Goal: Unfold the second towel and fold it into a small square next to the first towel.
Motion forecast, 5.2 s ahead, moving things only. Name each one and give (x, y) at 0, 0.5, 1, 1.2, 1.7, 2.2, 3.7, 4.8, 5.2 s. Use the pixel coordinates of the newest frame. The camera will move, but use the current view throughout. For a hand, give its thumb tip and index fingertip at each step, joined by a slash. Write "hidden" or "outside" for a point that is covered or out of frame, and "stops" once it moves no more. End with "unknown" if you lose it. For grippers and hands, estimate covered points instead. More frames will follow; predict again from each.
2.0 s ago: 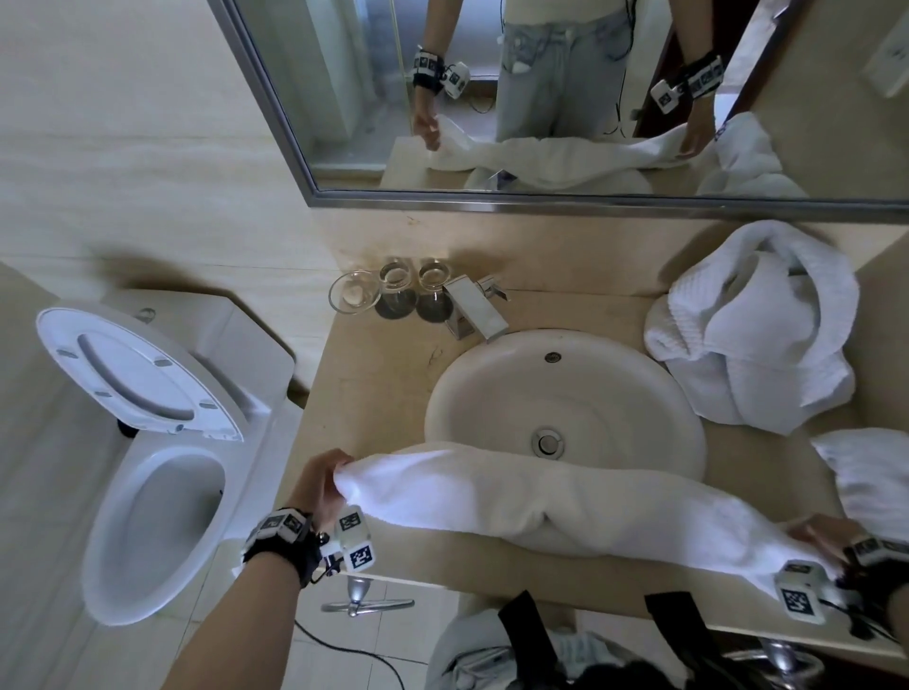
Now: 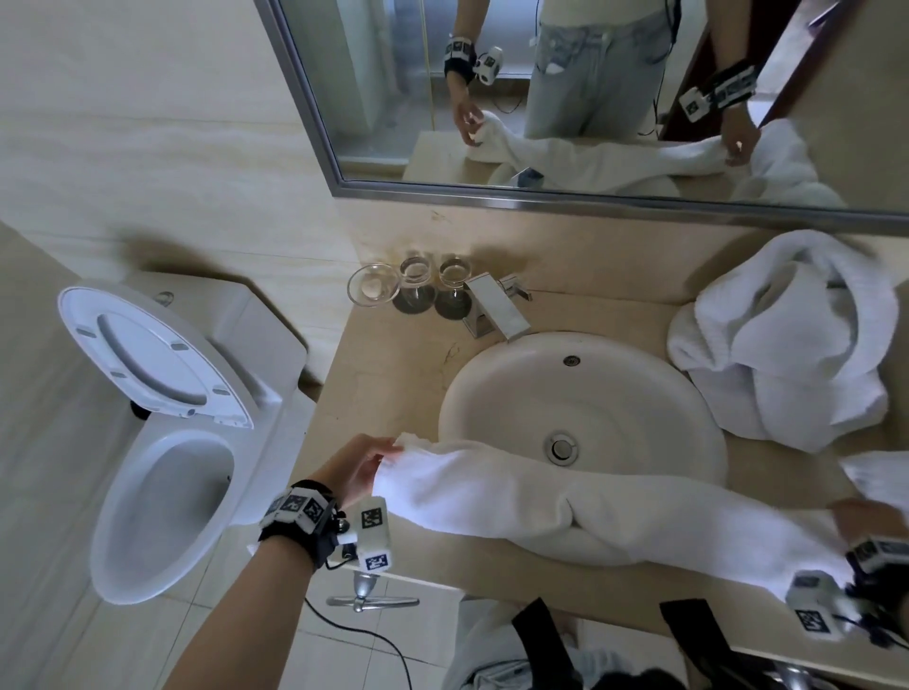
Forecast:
white towel with red logo: (596, 509) (504, 475) (470, 481) (477, 472) (472, 463) (543, 471) (571, 519) (571, 494) (581, 486)
left hand: (401, 457)/(420, 453) (456, 450)/(450, 441) (445, 445)/(449, 439) (452, 437)/(442, 437) (465, 405)/(467, 409) (409, 431)/(429, 430) (338, 418)/(343, 423) (378, 428)/(369, 442) (387, 457)/(367, 445)
right hand: (827, 508)/(843, 517) (487, 415)/(488, 427) (478, 440)/(474, 440) (460, 408)/(470, 413) (473, 415)/(469, 425) (667, 459)/(661, 425) (823, 426)/(854, 447) (790, 438)/(820, 460) (834, 484)/(858, 482)

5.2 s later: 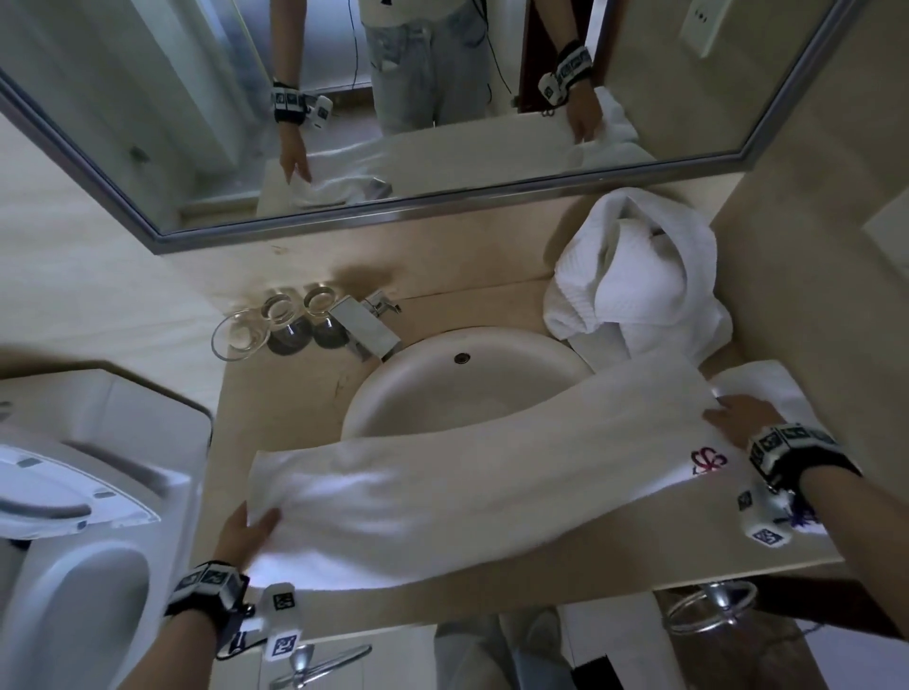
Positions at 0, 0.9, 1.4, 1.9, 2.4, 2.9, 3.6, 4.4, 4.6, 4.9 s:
white towel with red logo: (490, 481) (476, 514) (466, 503) (448, 521) (448, 515) (459, 525) (462, 528) (469, 529) stops
left hand: (289, 516)/(269, 508) (272, 490)/(255, 457) (325, 486)/(323, 473) (289, 467)/(324, 458) (283, 474)/(314, 480) (331, 497)/(329, 487) (326, 513)/(349, 495) (343, 487)/(349, 473) (343, 487)/(361, 479) (329, 500)/(351, 497)
right hand: (702, 409)/(722, 400) (643, 425)/(656, 412) (381, 612)/(377, 617) (334, 605)/(345, 602) (285, 629)/(303, 587) (349, 618)/(341, 613) (352, 634)/(356, 627) (373, 640)/(368, 632) (364, 671)/(359, 630) (351, 640)/(355, 640)

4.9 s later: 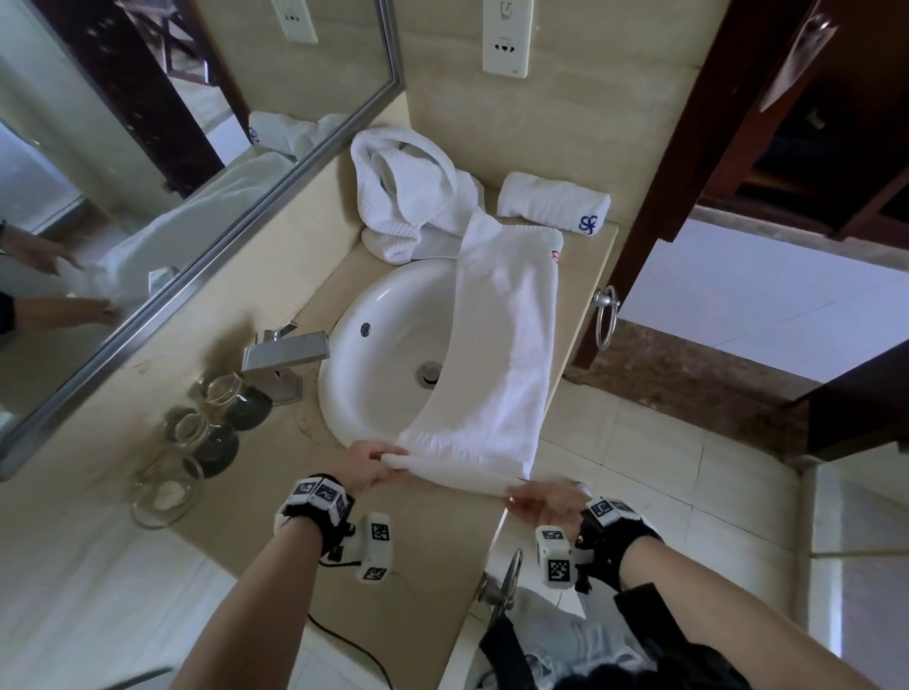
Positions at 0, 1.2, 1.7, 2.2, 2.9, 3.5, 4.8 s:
white towel with red logo: (493, 363) (500, 350) (503, 352) (503, 351) (505, 344) (507, 332) (515, 309)
left hand: (396, 477)/(406, 459) (430, 426)/(422, 428) (435, 427)/(422, 436) (438, 423)/(422, 430) (455, 429)/(446, 415) (452, 396)/(438, 413) (480, 348)/(465, 351)
right hand: (508, 496)/(510, 492) (524, 461)/(530, 469) (539, 455)/(536, 457) (535, 462)/(540, 456) (535, 443)/(541, 450) (539, 429)/(540, 419) (551, 380)/(549, 389)

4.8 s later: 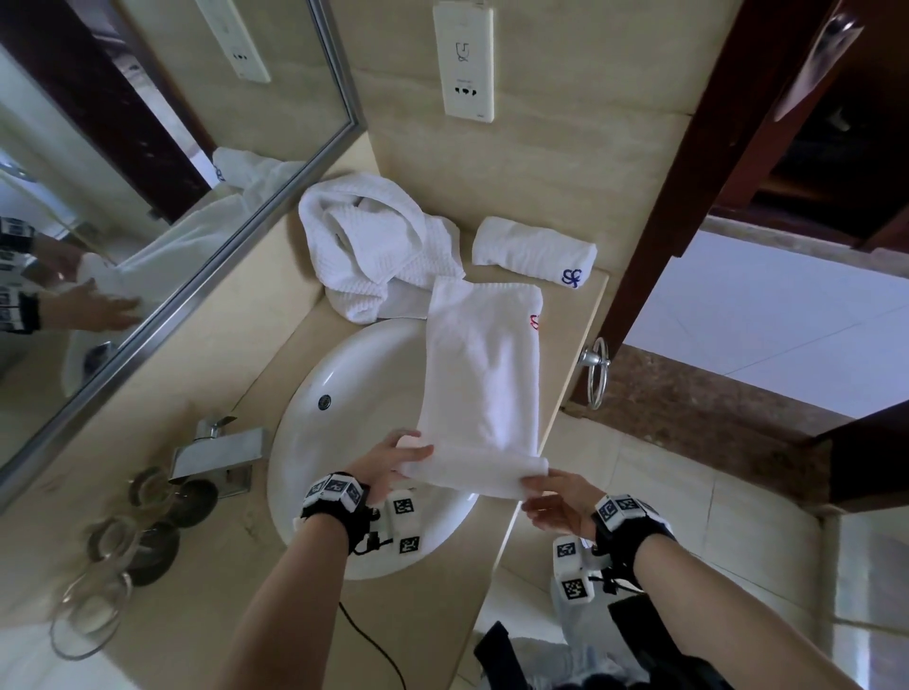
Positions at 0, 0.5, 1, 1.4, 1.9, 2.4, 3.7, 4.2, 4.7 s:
white towel with red logo: (480, 396) (485, 378) (492, 369) (493, 364) (488, 357) (488, 348) (495, 310) (499, 304) (501, 270)
left hand: (436, 448)/(426, 440) (443, 415)/(426, 434) (444, 402)/(435, 416) (458, 394)/(443, 402) (458, 370)/(451, 391) (462, 361)/(444, 378) (471, 280)/(453, 310) (493, 264)/(451, 299) (468, 248)/(455, 279)
right hand: (516, 492)/(521, 487) (530, 428)/(534, 446) (538, 445)/(540, 445) (536, 414)/(551, 426) (536, 393)/(538, 396) (532, 355)/(540, 374) (518, 321)/(534, 308) (519, 331)/(525, 331) (524, 275)/(523, 284)

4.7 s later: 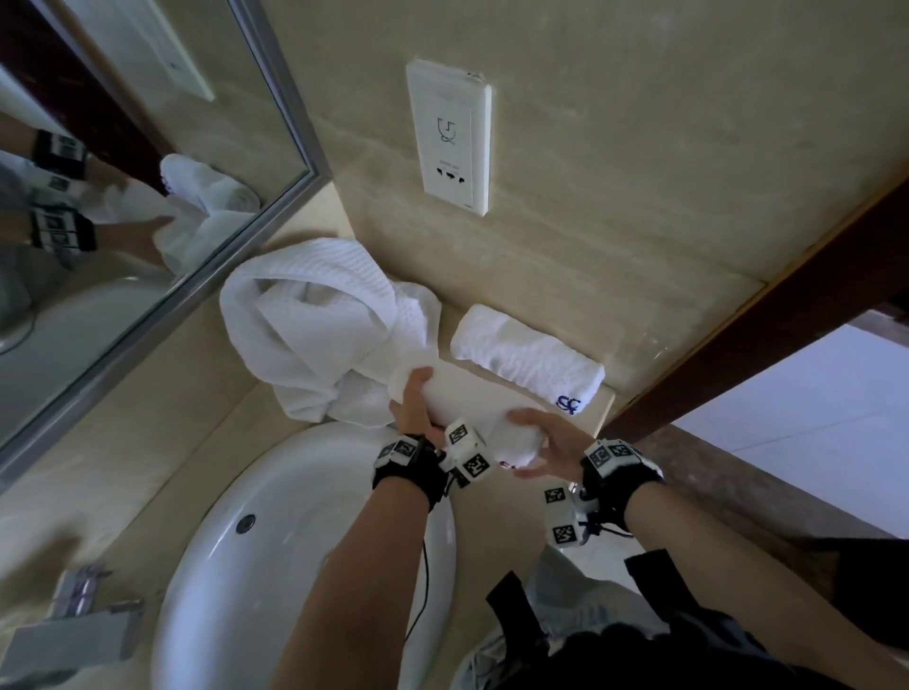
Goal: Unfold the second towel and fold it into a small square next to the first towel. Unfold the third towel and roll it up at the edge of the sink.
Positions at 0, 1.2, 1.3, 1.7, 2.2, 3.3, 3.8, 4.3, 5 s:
white towel with red logo: (476, 405) (511, 408) (512, 410) (509, 413) (498, 404) (507, 415) stops
white waffle-textured towel: (327, 327) (327, 327) (327, 327) (327, 327) (335, 326) (138, 494) (216, 609) outside outside
left hand: (437, 367)/(422, 385) (441, 392)/(435, 394) (444, 396)/(435, 397) (473, 373)/(457, 380) (345, 353)/(322, 353) outside outside outside outside
right hand: (504, 420)/(504, 419) (555, 421)/(561, 424) (555, 418)/(563, 420) (542, 416)/(564, 433) (535, 394)/(549, 404) (162, 317)/(121, 287) (222, 514)/(211, 454) (357, 421)/(342, 424) (350, 575)/(256, 557)

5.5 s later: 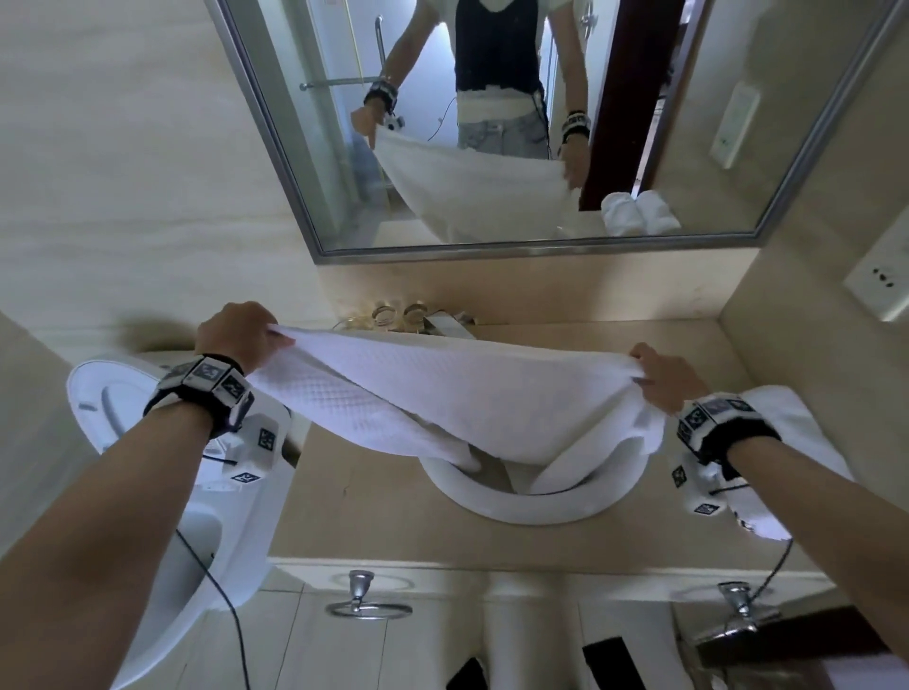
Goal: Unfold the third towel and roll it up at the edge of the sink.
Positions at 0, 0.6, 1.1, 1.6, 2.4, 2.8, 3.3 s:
white waffle-textured towel: (476, 398) (477, 249) (494, 424) (502, 465) (487, 433) stops
left hand: (290, 339)/(266, 353) (214, 136)/(197, 145) (270, 465)/(254, 463) (262, 544)/(260, 529) (341, 390)/(340, 388) (358, 390)/(347, 398) (357, 392)/(348, 402)
right hand: (640, 375)/(636, 362) (780, 149)/(783, 139) unknown

